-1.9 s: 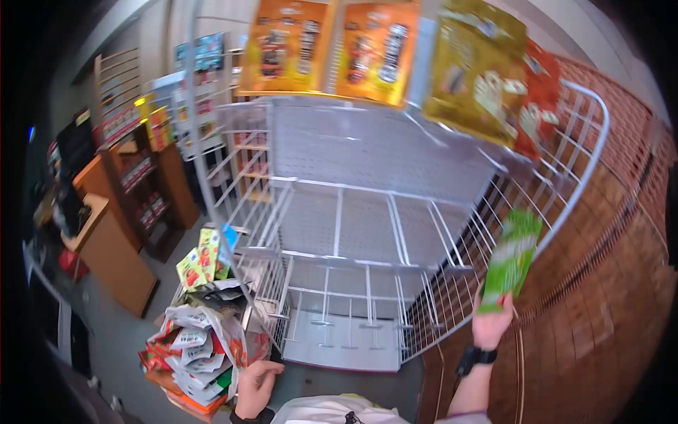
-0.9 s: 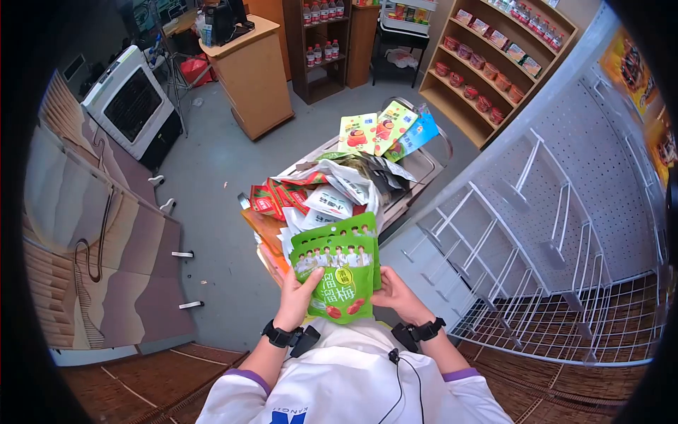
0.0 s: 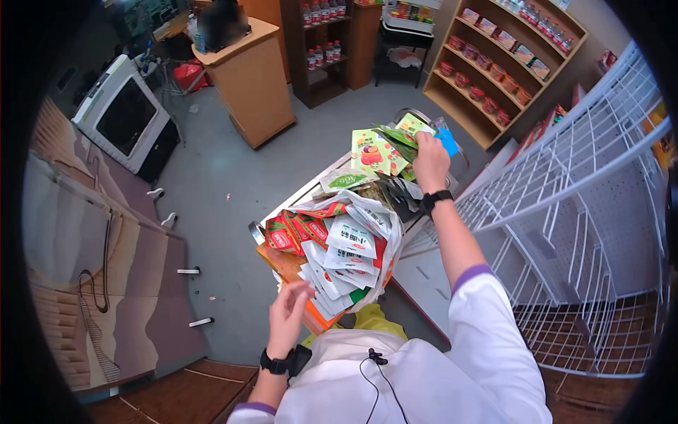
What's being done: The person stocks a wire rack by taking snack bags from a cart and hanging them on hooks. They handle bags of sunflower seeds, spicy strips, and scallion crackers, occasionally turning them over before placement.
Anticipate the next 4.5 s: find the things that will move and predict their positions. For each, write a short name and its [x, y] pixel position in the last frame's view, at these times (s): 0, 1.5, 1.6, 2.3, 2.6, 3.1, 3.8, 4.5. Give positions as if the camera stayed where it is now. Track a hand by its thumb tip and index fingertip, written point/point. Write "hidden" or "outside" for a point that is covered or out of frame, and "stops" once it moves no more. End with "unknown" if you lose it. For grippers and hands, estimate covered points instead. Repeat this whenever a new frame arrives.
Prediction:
bunch of green plum snack bags: [398, 143] [398, 178] stops
gold tray of orange sunflower seed bags: [659, 132] [659, 132] [659, 132] hidden [667, 248] [339, 266] [324, 239] [329, 244]
left hand: [306, 294]/[308, 284] [366, 325]/[370, 318] [371, 336]/[375, 328] [389, 336]/[393, 331] [396, 326]/[402, 318] [271, 305]/[272, 297] [250, 319]/[251, 314] [375, 297]/[373, 283]

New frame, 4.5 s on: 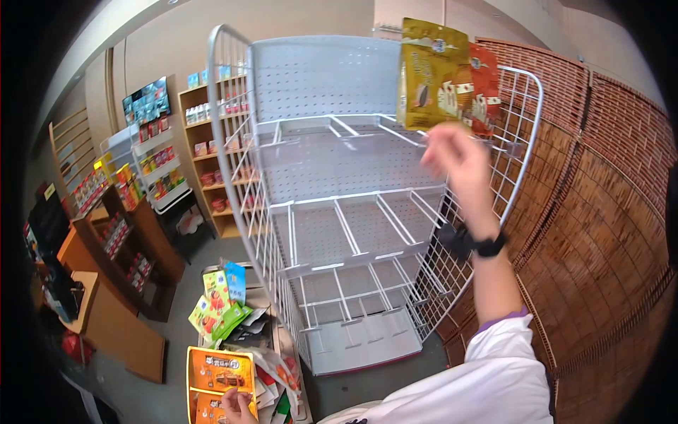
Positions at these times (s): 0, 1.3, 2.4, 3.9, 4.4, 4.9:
olive-gold sunflower seed bag: [434, 76] [389, 239] [329, 414] [334, 396] [321, 416] [316, 421]
red-orange sunflower seed bag: [483, 89] [483, 89] [467, 86] [384, 390] [358, 402] [359, 410]
left hand: [240, 395]/[234, 390] [392, 406]/[345, 373] outside [362, 422]/[345, 413] outside outside
right hand: [433, 142]/[428, 139] [496, 193]/[496, 193] [492, 92]/[496, 99] [406, 381]/[393, 369] [394, 400]/[376, 380] [398, 405]/[371, 386]

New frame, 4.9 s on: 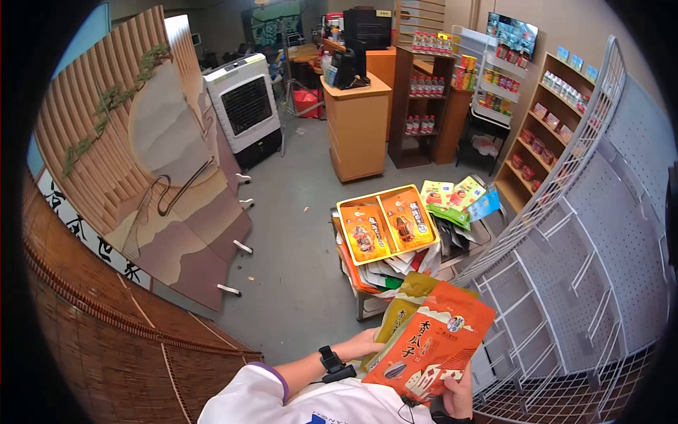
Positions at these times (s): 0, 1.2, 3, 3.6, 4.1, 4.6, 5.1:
olive-gold sunflower seed bag: [403, 310] [493, 329] [468, 359] [466, 352] [468, 347] [488, 337] [534, 365]
red-orange sunflower seed bag: [432, 343] [444, 365] hidden hidden hidden hidden hidden
left hand: [391, 346]/[397, 335] [431, 368]/[437, 359] [438, 384]/[442, 372] [439, 381]/[441, 369] [440, 377]/[440, 367] [457, 359]/[459, 349] [478, 370]/[489, 350]
right hand: [445, 378]/[458, 350] [528, 383]/[562, 358] unknown

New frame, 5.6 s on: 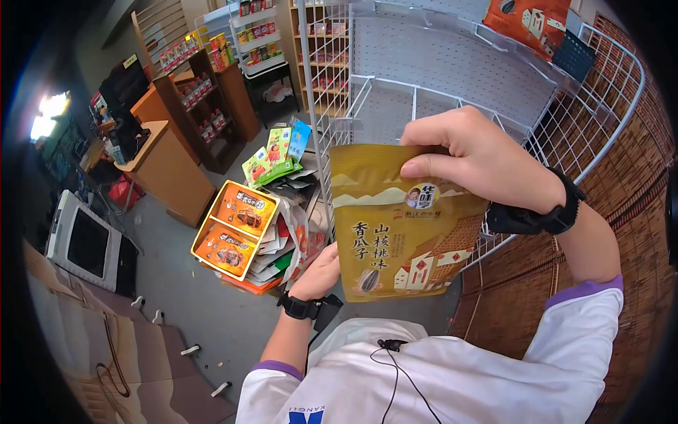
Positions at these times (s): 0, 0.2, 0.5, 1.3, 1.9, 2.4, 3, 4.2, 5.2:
gold tray of orange sunflower seed bags: [235, 230] [235, 230] [235, 230] [235, 230] [235, 230] [235, 230] [235, 230] [235, 230] [222, 220]
olive-gold sunflower seed bag: [408, 225] [407, 230] [416, 248] [601, 34] [584, 39] [584, 41] [584, 40] hidden [589, 44]
left hand: [350, 247]/[363, 236] [362, 250]/[374, 241] [377, 256]/[385, 241] [382, 273]/[380, 265] [386, 278]/[385, 273] [391, 273]/[390, 268] [386, 274]/[385, 269] [331, 288]/[332, 284] [229, 297]/[229, 298]
right hand: [411, 173]/[418, 164] [425, 158]/[434, 144] [492, 183]/[493, 175] unknown

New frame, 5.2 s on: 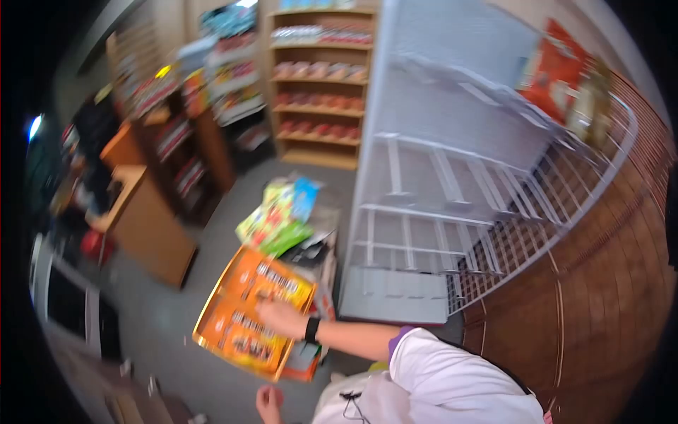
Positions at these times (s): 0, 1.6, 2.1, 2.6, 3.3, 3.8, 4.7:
gold tray of orange sunflower seed bags: [254, 312] hidden hidden hidden [494, 22] hidden hidden

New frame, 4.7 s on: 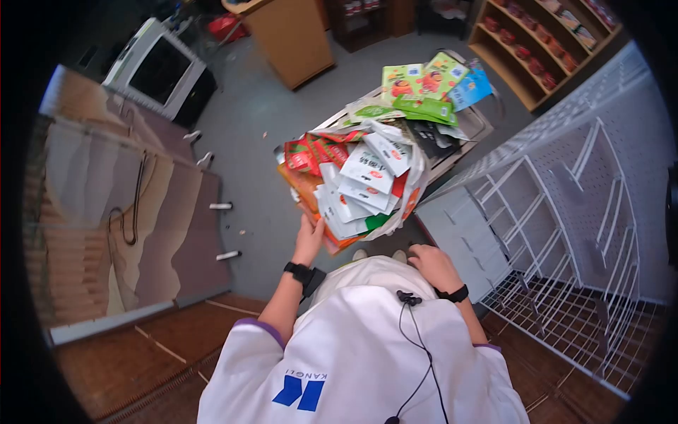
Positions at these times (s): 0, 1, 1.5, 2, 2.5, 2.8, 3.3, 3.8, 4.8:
orange spicy strips bag: [331, 235] [331, 235] [331, 235] [330, 233] [323, 233] [319, 229] [330, 226] [332, 227] [287, 230]
left hand: [320, 219]/[313, 212] [320, 231]/[313, 228] [316, 238]/[297, 220] [322, 229]/[318, 228] [320, 231]/[322, 227] [325, 233]/[325, 227] [325, 225]/[326, 225] [322, 228]/[324, 229] [271, 232]/[278, 227]
right hand: [412, 261]/[415, 253] [386, 252]/[386, 243] [367, 252]/[356, 239] [370, 250]/[363, 226] [366, 246]/[352, 232] [362, 255]/[343, 240] [372, 242]/[356, 219] [371, 238]/[361, 209] [366, 250]/[359, 229]

